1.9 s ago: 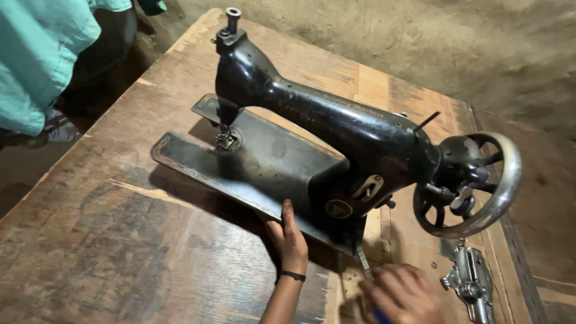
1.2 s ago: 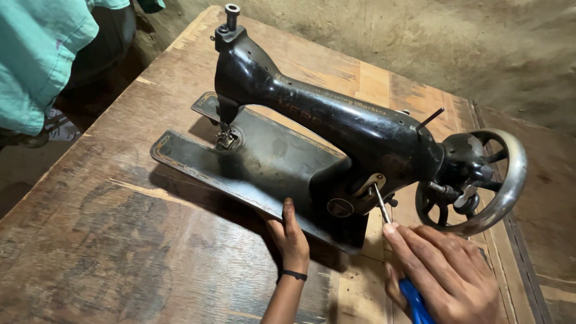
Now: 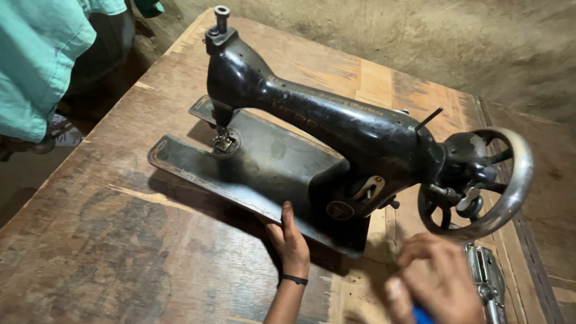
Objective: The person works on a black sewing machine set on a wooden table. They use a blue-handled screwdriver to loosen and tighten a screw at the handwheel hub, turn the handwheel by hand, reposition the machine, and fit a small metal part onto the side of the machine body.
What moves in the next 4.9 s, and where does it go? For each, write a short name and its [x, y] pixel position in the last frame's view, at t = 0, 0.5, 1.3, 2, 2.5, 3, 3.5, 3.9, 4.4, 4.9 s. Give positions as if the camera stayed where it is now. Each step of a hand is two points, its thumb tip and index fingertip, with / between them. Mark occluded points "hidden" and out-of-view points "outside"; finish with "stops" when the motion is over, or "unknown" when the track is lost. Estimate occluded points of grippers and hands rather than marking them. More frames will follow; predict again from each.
blue-handled screwdriver: [419, 313] [390, 215] [362, 239] [353, 238] [356, 247] [354, 233] [389, 241] [402, 222] [380, 235] [366, 237]
left hand: [287, 206]/[287, 203] [287, 209]/[285, 205] [282, 208]/[283, 205] [281, 208]/[282, 203] [282, 206]/[273, 201] [284, 208]/[279, 203] [282, 207]/[274, 202] [283, 206]/[277, 202] stops
right hand: [391, 262]/[393, 255] [367, 195]/[371, 212] [366, 192]/[331, 207] [358, 199]/[333, 211] [366, 200]/[339, 213] [366, 189]/[352, 219] [398, 196]/[387, 222] [378, 198]/[379, 196] [377, 187]/[355, 210] [370, 189]/[340, 209]

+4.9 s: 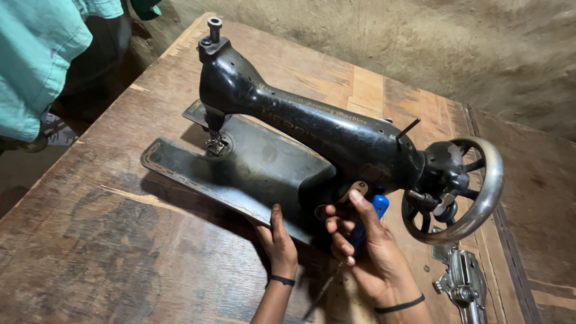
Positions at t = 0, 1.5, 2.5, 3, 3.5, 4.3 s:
blue-handled screwdriver: [355, 240] [344, 240] [342, 242] [350, 246] [354, 241] [355, 245]
right hand: [359, 194]/[331, 212] [355, 198]/[346, 213] [362, 198]/[345, 209] [361, 200]/[348, 209] [369, 193]/[351, 203] [365, 198]/[343, 207]

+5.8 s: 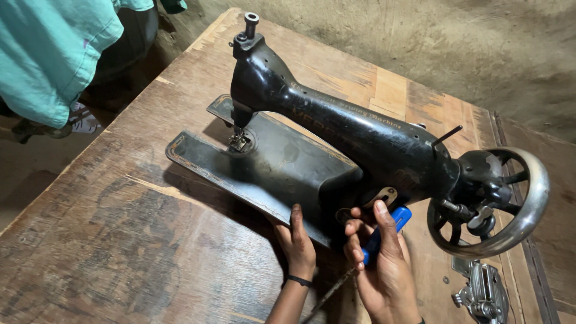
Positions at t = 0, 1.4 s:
right hand: [383, 206]/[358, 214] [373, 213]/[349, 219]

